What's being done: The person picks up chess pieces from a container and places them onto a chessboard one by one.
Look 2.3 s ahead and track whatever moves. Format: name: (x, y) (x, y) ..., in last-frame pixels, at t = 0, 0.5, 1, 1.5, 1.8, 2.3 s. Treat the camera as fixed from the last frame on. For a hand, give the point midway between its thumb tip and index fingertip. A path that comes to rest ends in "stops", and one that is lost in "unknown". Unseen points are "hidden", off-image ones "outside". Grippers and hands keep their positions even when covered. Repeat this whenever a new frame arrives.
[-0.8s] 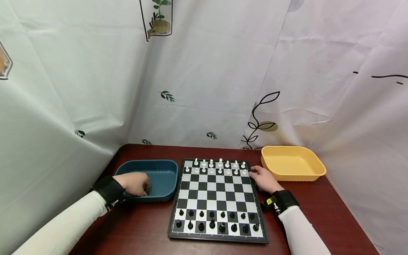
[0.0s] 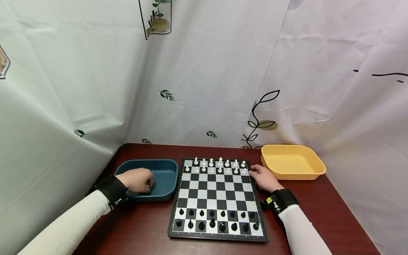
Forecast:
white chess rook: hidden (161, 172) (177, 158) (186, 156) (188, 159) (188, 162)
left hand: (147, 191) (162, 176) (179, 162) (187, 159) (188, 160) (189, 163)

